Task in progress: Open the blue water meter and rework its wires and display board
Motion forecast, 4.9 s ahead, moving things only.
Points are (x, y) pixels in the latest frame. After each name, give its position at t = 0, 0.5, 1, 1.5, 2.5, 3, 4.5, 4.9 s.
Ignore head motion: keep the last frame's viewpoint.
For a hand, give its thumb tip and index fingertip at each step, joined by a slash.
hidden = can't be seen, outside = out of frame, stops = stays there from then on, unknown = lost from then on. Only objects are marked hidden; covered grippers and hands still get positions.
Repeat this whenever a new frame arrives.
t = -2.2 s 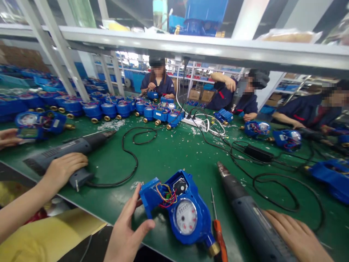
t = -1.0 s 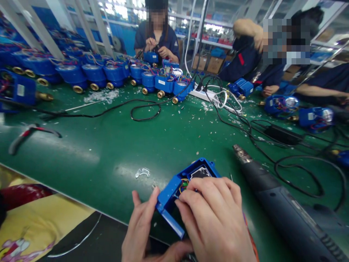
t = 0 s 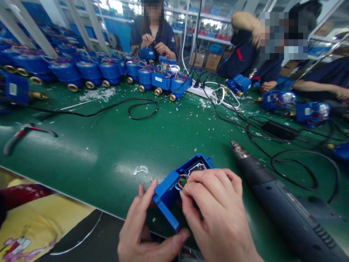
blue water meter with wires: (195, 185) (194, 186) (194, 188) (197, 189) (203, 202) (200, 204) (199, 207) (201, 207)
blue L-shaped meter module: (166, 196) (168, 196) (166, 197) (168, 199) (165, 198) (164, 204) (165, 202) (161, 199)
left hand: (179, 220)/(152, 183) (177, 223)/(153, 182) (178, 224)/(152, 185) (179, 228)/(154, 185) (162, 234)/(157, 179) (153, 228)/(159, 180) (156, 218)/(160, 180) (150, 210)/(161, 180)
right hand: (185, 187)/(183, 196) (193, 187)/(188, 195) (182, 190)/(185, 189) (189, 187)/(184, 199) (184, 193)/(187, 182) (189, 184)/(187, 194) (191, 189)/(191, 199) (191, 180)/(187, 191)

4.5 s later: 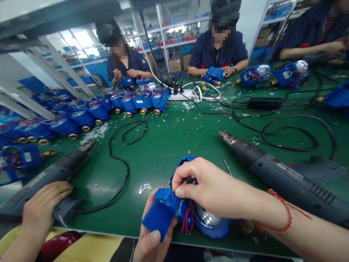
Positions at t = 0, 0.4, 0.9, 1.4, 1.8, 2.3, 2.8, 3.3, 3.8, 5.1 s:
blue water meter with wires: (202, 205) (204, 204) (203, 209) (205, 207) (205, 209) (204, 209) (207, 214) (208, 216) (209, 214) (214, 204)
blue L-shaped meter module: (164, 210) (164, 209) (165, 210) (164, 212) (164, 212) (163, 215) (165, 216) (166, 215) (168, 217) (168, 210)
left hand: (156, 227)/(158, 192) (154, 222)/(161, 192) (159, 225)/(160, 191) (154, 222)/(162, 195) (155, 224)/(161, 194) (151, 220)/(156, 197) (158, 212)/(162, 196) (163, 207)/(163, 189) (168, 213)/(170, 195) (187, 224)/(156, 176)
right hand: (178, 192)/(177, 201) (175, 185)/(173, 195) (180, 193)/(180, 202) (176, 193)/(172, 201) (169, 190)/(172, 200) (173, 198)/(172, 206) (165, 202)/(167, 209) (169, 200)/(168, 203) (178, 206)/(177, 210) (253, 238)/(240, 218)

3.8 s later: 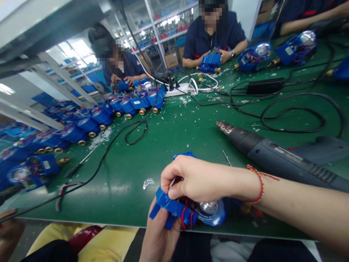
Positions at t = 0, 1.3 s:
blue water meter with wires: (202, 202) (205, 192)
left hand: (166, 203)/(168, 188) (179, 211)/(153, 171)
right hand: (173, 196)/(171, 200) (243, 221)/(228, 203)

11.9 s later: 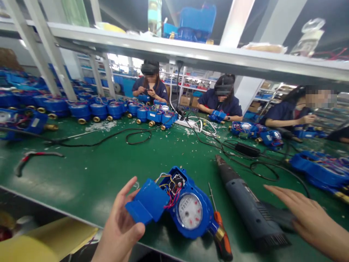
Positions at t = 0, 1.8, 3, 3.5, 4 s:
blue water meter with wires: (188, 206) (177, 199) (180, 199) (186, 203) (184, 201)
left hand: (150, 218)/(136, 179) (133, 206)/(148, 193) unknown
right hand: (290, 206)/(266, 189) (178, 193)/(175, 199) (181, 204)/(181, 211) (230, 198)/(239, 231) (181, 200)/(181, 209)

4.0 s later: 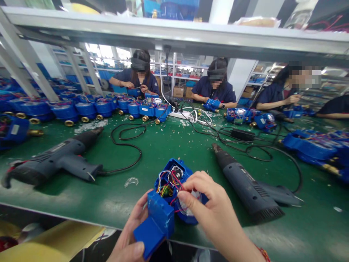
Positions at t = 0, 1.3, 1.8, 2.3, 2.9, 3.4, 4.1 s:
right hand: (180, 191)/(180, 200) (184, 191)/(185, 204) (187, 195)/(186, 202) (187, 194)/(189, 208) (181, 201)/(184, 213) (185, 197)/(188, 212) (186, 199)/(183, 208)

